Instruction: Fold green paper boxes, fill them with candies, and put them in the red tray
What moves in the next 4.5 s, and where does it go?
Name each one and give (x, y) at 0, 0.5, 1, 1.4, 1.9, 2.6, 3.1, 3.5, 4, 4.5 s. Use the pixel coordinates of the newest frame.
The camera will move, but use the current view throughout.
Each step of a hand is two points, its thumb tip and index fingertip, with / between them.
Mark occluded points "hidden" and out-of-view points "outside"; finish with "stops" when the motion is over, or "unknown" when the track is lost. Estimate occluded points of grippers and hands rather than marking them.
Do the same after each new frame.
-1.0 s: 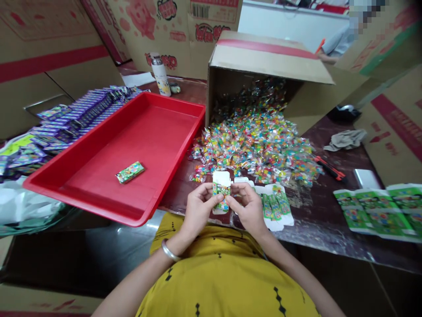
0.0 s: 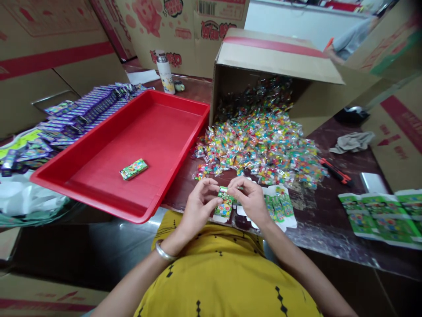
green printed paper box: (224, 205) (219, 205) (210, 206) (208, 189) (220, 197) (224, 201) (220, 202) (153, 167) (150, 181) (150, 181)
clear packet of colorful candies: hidden hidden (203, 165) (225, 162) hidden hidden hidden hidden hidden hidden
left hand: (223, 200)/(217, 186) (217, 203)/(217, 188) (200, 199)/(194, 189) (207, 196)/(201, 191) (222, 198)/(219, 189) (224, 199)/(212, 186) (221, 202)/(220, 187) (160, 173)/(151, 152) (237, 206)/(232, 183) (230, 200)/(240, 192)
right hand: (227, 191)/(231, 193) (224, 189)/(224, 197) (206, 167)/(201, 167) (234, 156)/(229, 157) (223, 180)/(218, 185) (225, 186)/(229, 187) (222, 184)/(223, 193) (245, 184)/(248, 179) (243, 186)/(244, 180) (249, 186)/(249, 175)

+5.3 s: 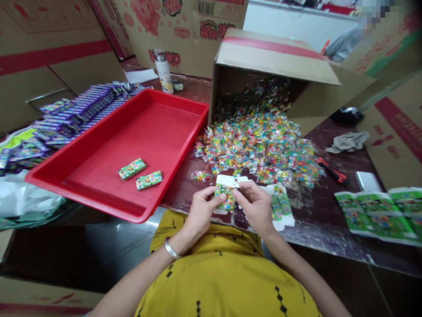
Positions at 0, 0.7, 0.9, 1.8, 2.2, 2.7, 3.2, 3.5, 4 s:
green printed paper box: (226, 195) (223, 203) (219, 201) (204, 207) (207, 191) (218, 189) (224, 193) stops
clear packet of colorful candies: hidden hidden hidden (199, 174) (219, 170) hidden hidden hidden hidden
left hand: (229, 196)/(227, 192) (223, 199)/(215, 187) (220, 200)/(216, 186) (199, 202)/(192, 194) (206, 201)/(203, 196) (218, 199)/(215, 187) (223, 197)/(219, 176) (223, 196)/(221, 183) (225, 196)/(212, 182)
right hand: (233, 192)/(235, 188) (229, 188)/(233, 183) (223, 191)/(228, 189) (202, 177)/(198, 171) (221, 167)/(221, 165) (220, 176)/(223, 179) (228, 185)/(225, 183) (227, 185)/(226, 180) (228, 184)/(229, 178)

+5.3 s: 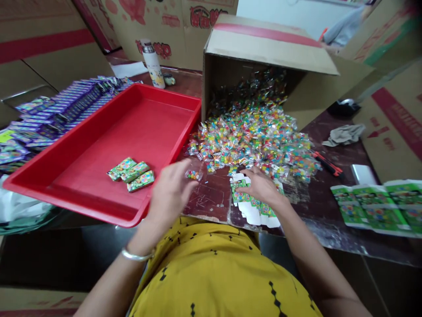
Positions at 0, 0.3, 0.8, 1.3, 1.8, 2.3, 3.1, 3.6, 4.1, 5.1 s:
green printed paper box: (239, 188) (243, 189) (225, 199) (219, 192) (218, 194) (215, 203) (211, 204) (206, 207) (203, 208) (211, 190)
left hand: (192, 181)/(189, 160) (230, 196)/(228, 191) (225, 202)/(233, 187) (222, 192)/(223, 189) (217, 196)/(214, 181) (216, 197)/(207, 184) (212, 200)/(210, 186) (209, 206)/(207, 184) (207, 202)/(204, 192) (211, 199)/(211, 190)
right hand: (238, 188)/(242, 174) (249, 172)/(254, 176) (233, 198)/(229, 183) (228, 192)/(230, 189) (224, 188)/(222, 180) (221, 186)/(225, 185) (214, 196)/(215, 190) (209, 192)/(214, 193) (214, 202)/(206, 191) (222, 170)/(226, 172)

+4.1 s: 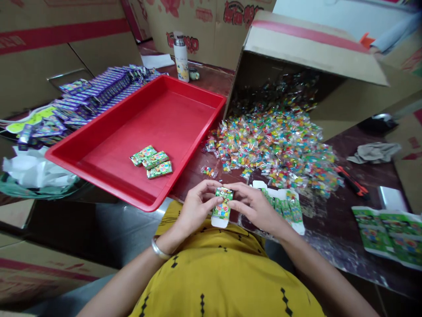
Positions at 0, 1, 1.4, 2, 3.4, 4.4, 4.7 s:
green printed paper box: (222, 205) (230, 188) (240, 192) (241, 201) (175, 159) stops
green printed paper box: hidden hidden hidden hidden (261, 196) (253, 201) (245, 198)
left hand: (224, 200)/(222, 189) (228, 197)/(229, 188) (241, 196)/(233, 181) (242, 199)/(231, 183) (230, 196)/(235, 192) (253, 202)/(249, 199) (247, 205)/(254, 194)
right hand: (232, 200)/(224, 188) (246, 170)/(249, 173) (246, 180)/(240, 179) (246, 185)/(250, 185) (260, 173)/(257, 168) (267, 181)/(267, 183) (253, 201)/(250, 183)

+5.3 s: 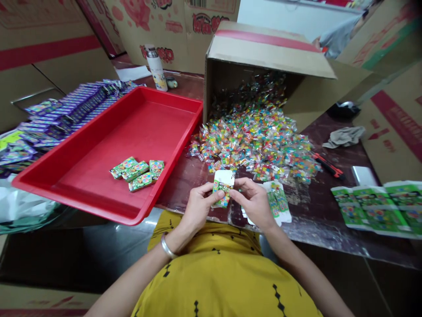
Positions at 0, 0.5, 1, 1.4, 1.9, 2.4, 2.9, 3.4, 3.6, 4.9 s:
green printed paper box: (222, 191) (224, 194) (219, 198) (217, 201) (212, 197) (205, 187) (217, 188) (220, 193) (221, 196) (135, 165)
left hand: (226, 193)/(226, 190) (225, 197)/(223, 183) (221, 198)/(212, 181) (219, 199)/(217, 182) (207, 196)/(196, 196) (204, 193)/(203, 186) (219, 199)/(218, 187) (221, 198)/(217, 183) (222, 198)/(213, 183) (188, 175)/(181, 151)
right hand: (230, 191)/(232, 187) (230, 186)/(229, 183) (223, 184)/(226, 183) (223, 188)/(222, 189) (223, 172)/(226, 172) (233, 167)/(233, 168) (221, 174)/(219, 172) (223, 186)/(220, 184) (224, 185)/(226, 178) (245, 188)/(251, 181)

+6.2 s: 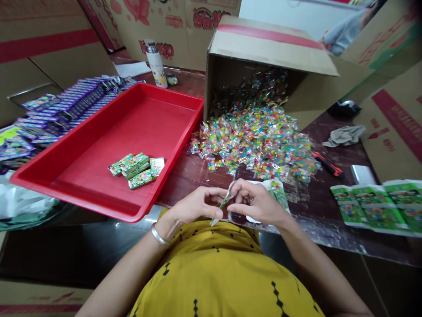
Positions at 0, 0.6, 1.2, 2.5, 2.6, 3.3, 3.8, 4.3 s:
green printed paper box: (224, 204) (221, 186) (222, 200) (195, 185) (199, 187) (212, 183) (218, 196) (220, 196)
left hand: (226, 219)/(235, 201) (222, 192)/(211, 175) (221, 196)/(213, 182) (197, 191)/(192, 177) (199, 192)/(198, 181) (212, 192)/(202, 169) (218, 196)/(207, 179) (218, 198)/(218, 185)
right hand: (229, 209)/(233, 200) (229, 186)/(227, 178) (226, 184)/(232, 179) (219, 168)/(213, 164) (220, 166)/(218, 162) (214, 181)/(213, 168) (217, 183)/(221, 178) (226, 173)/(226, 179)

